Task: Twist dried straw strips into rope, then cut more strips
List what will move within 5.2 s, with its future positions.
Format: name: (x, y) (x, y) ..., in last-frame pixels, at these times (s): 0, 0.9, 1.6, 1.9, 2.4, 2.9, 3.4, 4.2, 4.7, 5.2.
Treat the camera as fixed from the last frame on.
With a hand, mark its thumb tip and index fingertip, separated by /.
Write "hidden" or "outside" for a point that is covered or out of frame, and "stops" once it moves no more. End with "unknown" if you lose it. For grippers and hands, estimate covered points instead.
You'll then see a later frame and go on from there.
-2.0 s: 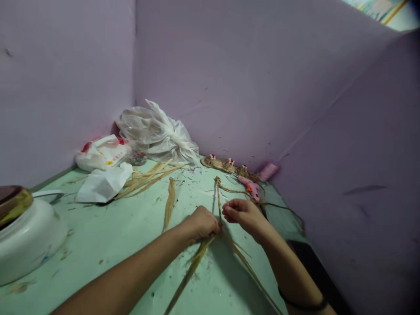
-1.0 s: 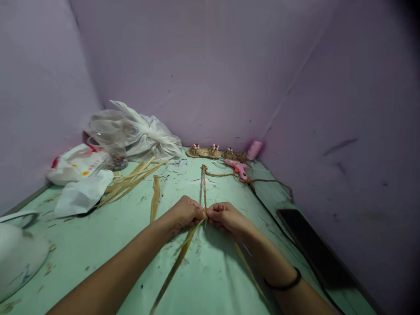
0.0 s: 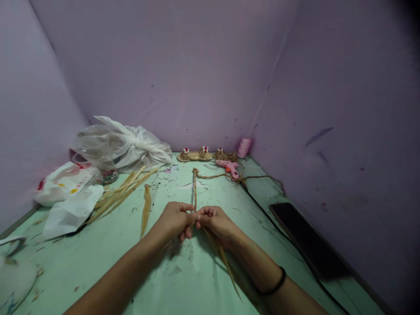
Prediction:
dried straw strip: (146, 209) (146, 209) (146, 209) (146, 209) (145, 213) (162, 247) (165, 250) (165, 247) (167, 256) (162, 258)
left hand: (196, 214)/(198, 215) (195, 225)/(190, 225) (196, 224)/(194, 225) (187, 222)/(187, 226) (150, 193)/(143, 200) (174, 229)/(175, 233) (190, 230)/(188, 234) (185, 228)/(186, 226) (193, 215)/(188, 228) (191, 225)/(188, 231)
right hand: (196, 219)/(200, 223) (201, 227)/(201, 234) (196, 220)/(198, 226) stops

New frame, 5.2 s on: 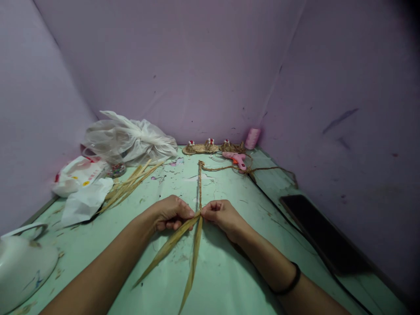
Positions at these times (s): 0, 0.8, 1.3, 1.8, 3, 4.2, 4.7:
dried straw strip: (168, 247) (206, 254) (209, 255) (231, 252) (233, 255) (225, 264) (228, 278)
left hand: (196, 216)/(193, 222) (205, 217)/(197, 215) (205, 216)/(197, 217) (201, 216)/(196, 221) (204, 215)/(203, 220) (203, 217)/(201, 219) (204, 221)/(201, 223)
right hand: (201, 214)/(204, 218) (204, 217)/(204, 218) (203, 214)/(208, 218) (202, 216)/(205, 219) (204, 215)/(205, 217) (209, 204)/(210, 207) (199, 216)/(201, 220)

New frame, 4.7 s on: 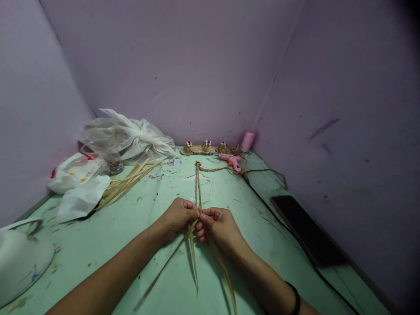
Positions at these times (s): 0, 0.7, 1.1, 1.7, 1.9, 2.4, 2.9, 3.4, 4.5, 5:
dried straw strip: (222, 266) (217, 268) (211, 269) (218, 262) (221, 263) (223, 242) (218, 242) (217, 243) (229, 260) (230, 263)
left hand: (200, 218)/(198, 220) (195, 218)/(195, 222) (198, 229)/(200, 229) (199, 219)/(199, 223) (200, 217)/(197, 220) (201, 215)/(195, 218) (204, 216)/(198, 220) (204, 217)/(199, 219) (199, 216)/(196, 218) (197, 221)/(195, 221)
right hand: (196, 213)/(198, 217) (198, 213)/(201, 222) (196, 213)/(197, 217) (198, 214)/(201, 220) (198, 215)/(198, 221) (225, 236)/(223, 242) (220, 252)/(228, 261) (220, 256)/(227, 265) (199, 216)/(200, 219) (204, 221)/(204, 228)

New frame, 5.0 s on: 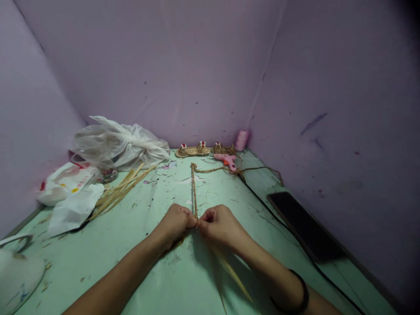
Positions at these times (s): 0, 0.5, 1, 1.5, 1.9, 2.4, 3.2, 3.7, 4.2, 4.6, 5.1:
left hand: (193, 225)/(191, 225) (194, 224)/(192, 226) (196, 225)/(191, 228) (193, 230)/(190, 240) (197, 221)/(196, 224) (194, 227)/(193, 231) (196, 227)/(195, 229) (193, 233)/(193, 238) (206, 252)/(204, 254) (202, 223)/(201, 231) (197, 233)/(195, 237)
right hand: (200, 225)/(201, 231) (202, 243)/(197, 236) (194, 223)/(196, 226) (195, 222)/(196, 223) (196, 221)/(200, 225) (202, 225)/(200, 229) (202, 219)/(202, 224) (198, 227)/(201, 231) (195, 225)/(198, 228) (195, 223)/(202, 229) (205, 231)/(205, 238)

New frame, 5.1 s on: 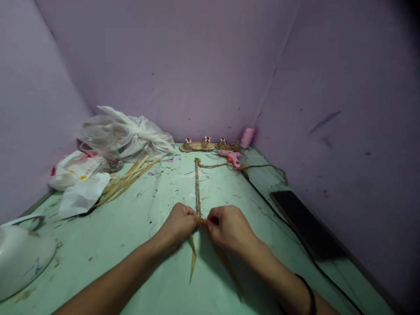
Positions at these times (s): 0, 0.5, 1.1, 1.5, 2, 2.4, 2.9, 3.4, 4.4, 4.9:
left hand: (199, 225)/(197, 228) (201, 224)/(198, 225) (195, 225)/(193, 233) (203, 232)/(201, 242) (200, 225)/(199, 229) (199, 225)/(197, 229) (200, 228)/(200, 231) (199, 228)/(196, 230) (199, 221)/(200, 227) (198, 229)/(198, 235)
right hand: (207, 223)/(207, 229) (202, 221)/(206, 228) (202, 222)/(204, 223) (197, 221)/(201, 221) (201, 222)/(201, 223) (207, 223)/(204, 227) (203, 252)/(199, 248) (199, 224)/(201, 226) (199, 226)/(202, 229) (201, 226)/(201, 227)

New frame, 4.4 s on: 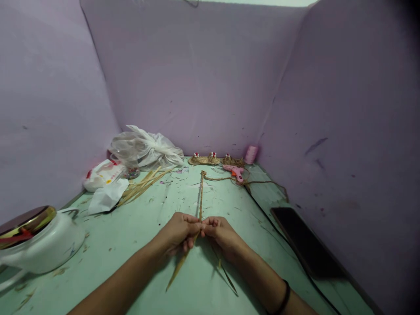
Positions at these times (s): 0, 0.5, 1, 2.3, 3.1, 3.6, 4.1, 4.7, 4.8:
left hand: (202, 224)/(202, 230) (201, 232)/(201, 237) (201, 233)/(200, 235) (202, 233)/(198, 236) (197, 239)/(195, 248) (202, 240)/(198, 245) unknown
right hand: (201, 229)/(204, 232) (204, 230)/(204, 230) (202, 230)/(203, 230) (211, 219)/(211, 225) (200, 230)/(201, 232) (199, 226)/(202, 232) (200, 232)/(201, 232) (216, 233)/(216, 240) (224, 223)/(224, 227)

